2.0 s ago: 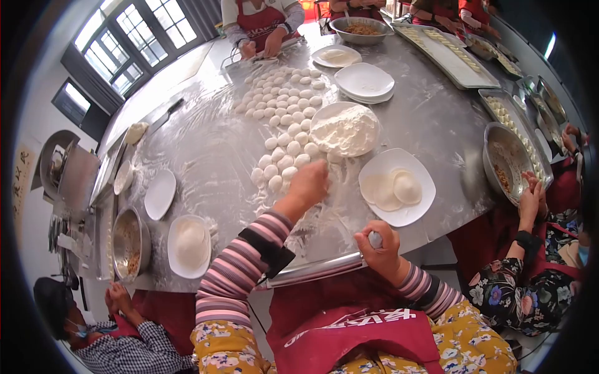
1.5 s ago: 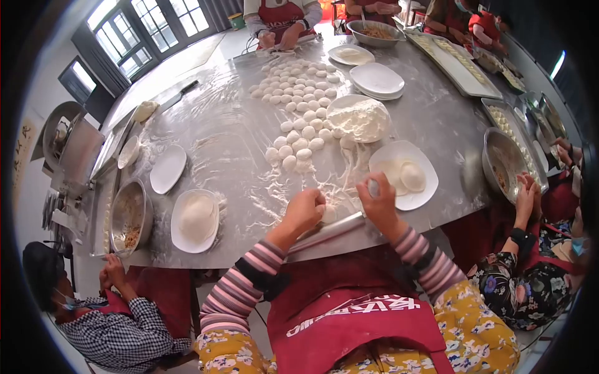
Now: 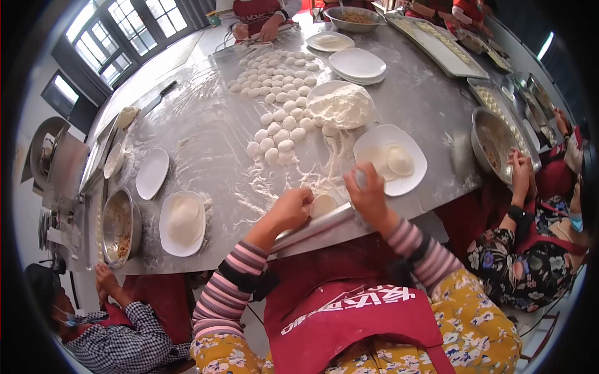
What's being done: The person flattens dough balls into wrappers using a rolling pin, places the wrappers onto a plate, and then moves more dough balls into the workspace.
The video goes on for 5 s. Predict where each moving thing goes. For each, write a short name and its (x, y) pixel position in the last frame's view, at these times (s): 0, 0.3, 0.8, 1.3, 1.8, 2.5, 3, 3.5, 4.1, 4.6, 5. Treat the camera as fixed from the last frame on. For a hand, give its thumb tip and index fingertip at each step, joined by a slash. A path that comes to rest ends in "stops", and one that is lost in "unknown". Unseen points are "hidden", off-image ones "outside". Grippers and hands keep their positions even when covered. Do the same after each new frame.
round piece of dough: (323, 206) (321, 206) (319, 208) (318, 209) (318, 209) (376, 145) stops
left hand: (310, 203)/(310, 203) (312, 203)/(309, 200) (313, 200)/(309, 200) (309, 202)/(308, 200) (310, 200)/(308, 197) (325, 139)/(327, 131) (325, 153)/(322, 144) (313, 199)/(313, 196) stops
right hand: (343, 173)/(353, 165) (344, 174)/(352, 165) (349, 181)/(358, 174) (354, 187)/(362, 183) (354, 190)/(362, 185) (354, 202)/(366, 194) (354, 198)/(365, 190) (339, 167)/(348, 161) (346, 176)/(355, 169) (352, 186)/(362, 179) (348, 181)/(359, 175)

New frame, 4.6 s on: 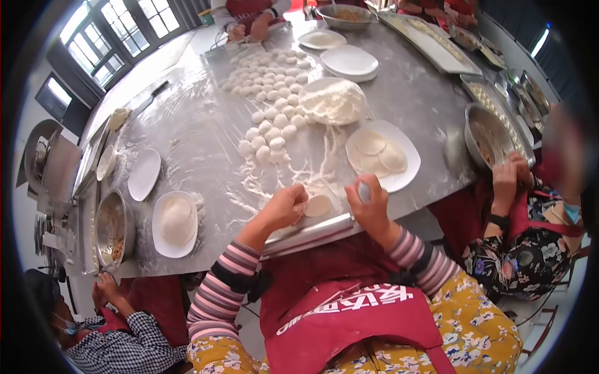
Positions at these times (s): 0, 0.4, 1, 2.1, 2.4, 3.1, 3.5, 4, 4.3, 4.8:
metal rolling pin with handle: (309, 234) (308, 229) (308, 217) (301, 211) (326, 231) (340, 227) (311, 236) (304, 224) (303, 217) (306, 216)
round piece of dough: (317, 206) (317, 207) (318, 197) (309, 187) (334, 187) (386, 140) stops
round piece of dough: hidden hidden hidden hidden hidden hidden (280, 168) (308, 202) (310, 199) (314, 193)
left hand: (305, 202)/(305, 199) (305, 200)/(304, 196) (310, 199)/(307, 199) (305, 191)/(300, 195) (335, 172)/(333, 169) (280, 150)/(286, 146) (277, 168)/(278, 167) (304, 198)/(303, 196) stops
right hand: (345, 183)/(355, 176) (341, 179)/(351, 172) (334, 165)/(343, 158) (319, 153)/(327, 145) (351, 199)/(361, 190) (346, 194)/(356, 184) (351, 194)/(359, 190) (332, 167)/(341, 160) (329, 161)/(335, 156) (330, 163)/(338, 155)

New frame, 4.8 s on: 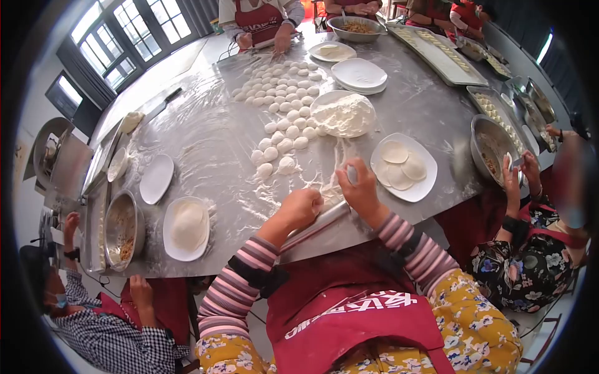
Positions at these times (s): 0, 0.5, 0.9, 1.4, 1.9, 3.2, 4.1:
metal rolling pin with handle: (316, 224) (316, 231) (316, 229) (319, 235) (317, 241) (339, 240) (307, 234)
round piece of dough: (324, 203) (326, 212) (327, 210) (327, 213) (322, 219) (420, 171) hidden
left hand: (318, 206)/(315, 205) (320, 205)/(315, 203) (320, 204)/(315, 202) (320, 206)/(317, 206) (315, 208)/(314, 207) (265, 192)/(262, 174) (189, 235)/(189, 232)
right hand: (340, 174)/(348, 166) (344, 179)/(352, 171) (343, 177)/(352, 169) (349, 186)/(359, 178) (354, 194)/(363, 187) (358, 202)/(369, 190) (349, 200)/(347, 189)

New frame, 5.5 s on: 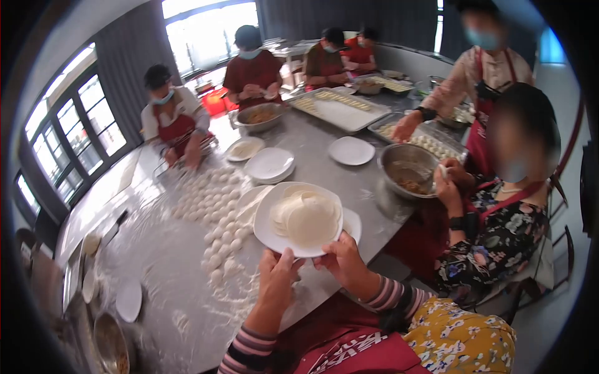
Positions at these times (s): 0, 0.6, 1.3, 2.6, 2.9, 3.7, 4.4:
metal rolling pin with handle: hidden (264, 307) (268, 296) (279, 293) (253, 318) (265, 313) (261, 302)
white plate piled with wrappers: (299, 219) (409, 142) (439, 119) hidden hidden hidden hidden
white square plate: (351, 151) (351, 151) (344, 149) (186, 315) stops
round piece of dough: (231, 264) (231, 264) (231, 264) (231, 264) (231, 264) (262, 288) (266, 284)
left hand: (292, 257)/(290, 247) (278, 307)/(273, 295) (275, 303)/(268, 293) (288, 303)/(285, 291) (269, 311)/(266, 298) (257, 281)/(254, 278) (260, 284)/(259, 284)
right hand: (327, 245)/(321, 229) (411, 155)/(411, 149) (350, 169)/(350, 164) (209, 334)/(209, 332) (254, 285)/(248, 276) (280, 274)/(286, 270) (262, 258)/(266, 251)

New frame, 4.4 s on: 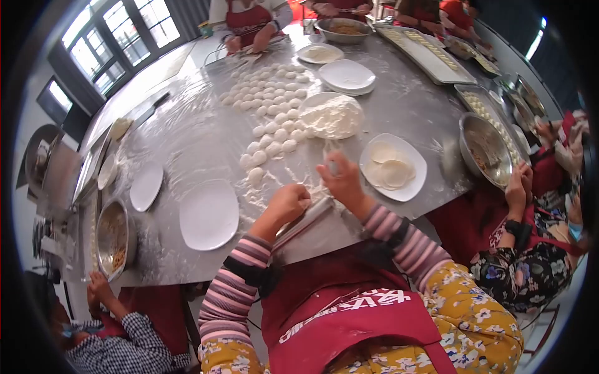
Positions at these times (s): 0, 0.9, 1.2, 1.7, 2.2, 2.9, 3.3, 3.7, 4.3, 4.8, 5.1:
metal rolling pin with handle: (302, 223) (304, 233) (302, 221) (305, 229) (306, 241) (304, 244) (304, 243) (304, 230) (304, 221) (303, 228) (299, 219)
round piece of dough: (310, 202) (313, 214) (314, 196) (314, 206) (310, 215) (213, 212) stops
round piece of dough: (256, 175) (256, 175) (256, 175) (256, 175) (256, 175) (256, 175) (272, 187) (305, 210) (311, 202) (311, 204) (311, 196)
left hand: (304, 200)/(302, 199) (304, 207)/(302, 205) (309, 202)/(306, 201) (306, 203)/(302, 204) (305, 208)/(304, 205) (220, 189)/(214, 184) (274, 180)/(266, 175) (300, 205)/(296, 203) (307, 205)/(304, 206) (304, 208)/(302, 206) (305, 203)/(303, 201)
right hand: (322, 169)/(331, 163) (328, 177)/(336, 171) (319, 165)/(327, 159) (328, 177)/(335, 171) (340, 188)/(348, 182) (348, 199)/(356, 196) (346, 197)/(354, 194) (330, 177)/(338, 173) (325, 169)/(333, 162) (328, 173)/(335, 166) (319, 165)/(326, 157)

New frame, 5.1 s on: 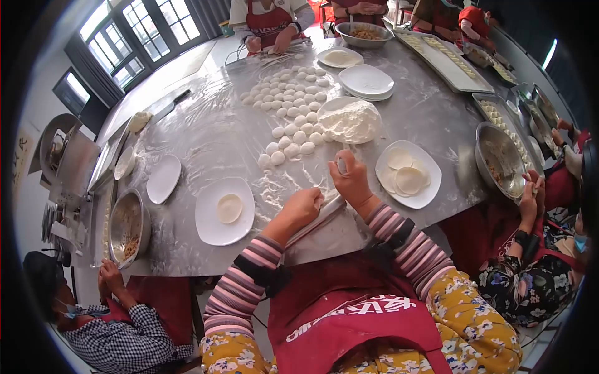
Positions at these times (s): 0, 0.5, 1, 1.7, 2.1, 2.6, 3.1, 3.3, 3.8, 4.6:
metal rolling pin with handle: (314, 220) (317, 227) (319, 236) (314, 223) (312, 245) (313, 242) (312, 231) (313, 225) (311, 210) (311, 217)
round piece of dough: (326, 198) (328, 205) (326, 215) (320, 207) (281, 211) (215, 207) hidden hidden hidden hidden
bunch of dough balls: hidden hidden (301, 114) (301, 114) (301, 114) (301, 114) (301, 110) (307, 110) (309, 122) (307, 148)
left hand: (320, 205)/(318, 203) (321, 207)/(317, 206) (316, 209)/(315, 209) (316, 208)/(315, 206) (276, 213)/(271, 209) (254, 213)/(247, 195) (298, 121)/(295, 104) (318, 107)/(315, 92) (331, 111)/(332, 97) (327, 132)/(338, 111)
right hand: (335, 168)/(342, 161) (341, 176)/(348, 169) (348, 184)/(356, 178) (342, 172)/(349, 167) (359, 199)/(367, 196) (358, 196)/(366, 193) (353, 199)/(362, 191) (352, 205)/(361, 191) (349, 198)/(354, 182) (348, 199)/(355, 183)

